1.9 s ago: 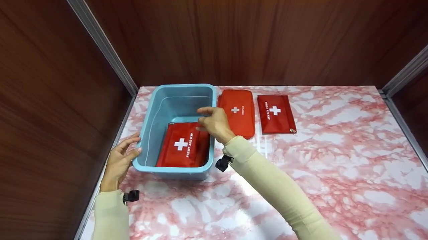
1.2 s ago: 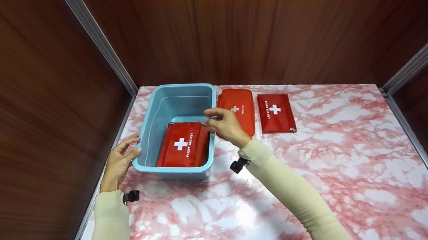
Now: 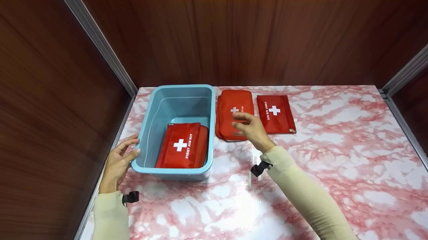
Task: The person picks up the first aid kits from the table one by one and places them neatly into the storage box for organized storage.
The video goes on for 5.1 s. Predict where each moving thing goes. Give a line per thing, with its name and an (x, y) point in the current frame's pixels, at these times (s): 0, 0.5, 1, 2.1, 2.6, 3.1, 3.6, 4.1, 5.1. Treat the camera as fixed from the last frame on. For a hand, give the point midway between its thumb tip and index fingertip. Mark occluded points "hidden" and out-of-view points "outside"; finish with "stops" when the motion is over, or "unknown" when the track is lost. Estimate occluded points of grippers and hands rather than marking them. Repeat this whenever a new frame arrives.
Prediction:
right hand: (235, 118) (242, 118) (247, 119) (254, 122) (255, 123) (255, 123) (252, 124) (249, 126) (252, 122)

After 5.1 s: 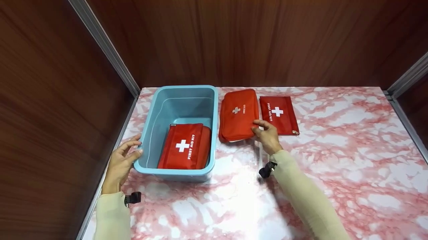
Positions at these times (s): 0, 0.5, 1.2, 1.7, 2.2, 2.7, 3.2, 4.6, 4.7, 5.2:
orange-red zippered first aid case: (239, 115) (242, 115) (244, 115) (245, 113) (248, 111) (248, 107) (250, 103) (245, 97) (243, 97) (234, 100)
right hand: (255, 123) (260, 120) (263, 120) (266, 119) (269, 117) (271, 115) (274, 111) (273, 106) (272, 106) (263, 108)

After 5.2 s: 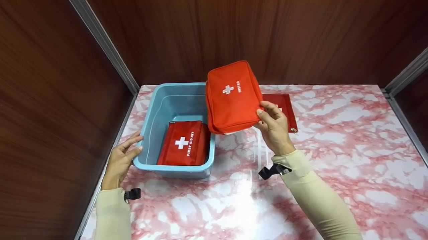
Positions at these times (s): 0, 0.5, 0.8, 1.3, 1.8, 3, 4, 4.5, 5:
orange-red zippered first aid case: (233, 97) (224, 101) (217, 104) (207, 110) (200, 113) (186, 122) stops
right hand: (262, 105) (253, 108) (246, 110) (235, 114) (225, 116) (204, 119) (206, 118) (213, 117) (224, 117)

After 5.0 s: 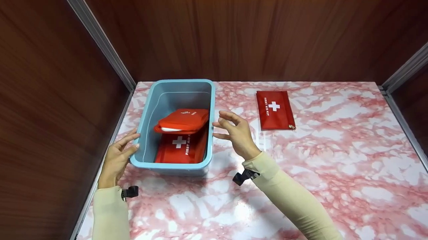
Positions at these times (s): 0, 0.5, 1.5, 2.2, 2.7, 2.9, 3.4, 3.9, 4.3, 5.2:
right hand: (222, 114) (231, 115) (251, 114) (268, 110) (279, 109) (282, 109) (289, 110) (293, 111) (294, 113) (293, 114)

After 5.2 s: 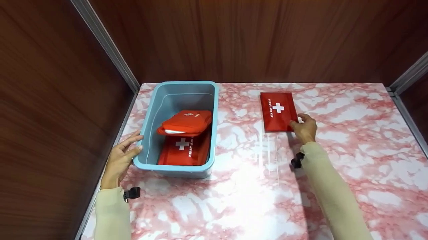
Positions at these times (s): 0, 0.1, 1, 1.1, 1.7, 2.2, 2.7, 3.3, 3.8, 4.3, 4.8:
flat red first aid pouch: (279, 112) (279, 112) (279, 113) (280, 112) (278, 112) (276, 108) (275, 103) (272, 99) (268, 97) (263, 96) (256, 98)
right hand: (298, 116) (297, 117) (296, 121) (295, 121) (295, 117) (296, 112) (295, 107) (292, 103) (290, 101) (286, 100) (279, 102)

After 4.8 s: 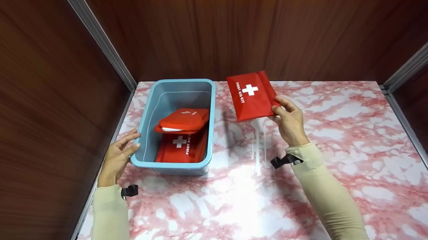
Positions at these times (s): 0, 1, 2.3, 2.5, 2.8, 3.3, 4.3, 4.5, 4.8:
flat red first aid pouch: (252, 96) (234, 100) (209, 107) (205, 108) (199, 110) (192, 114) (184, 119) (184, 119) (188, 111)
right hand: (275, 100) (260, 103) (233, 106) (230, 107) (223, 109) (215, 113) (203, 118) (202, 121) (209, 121)

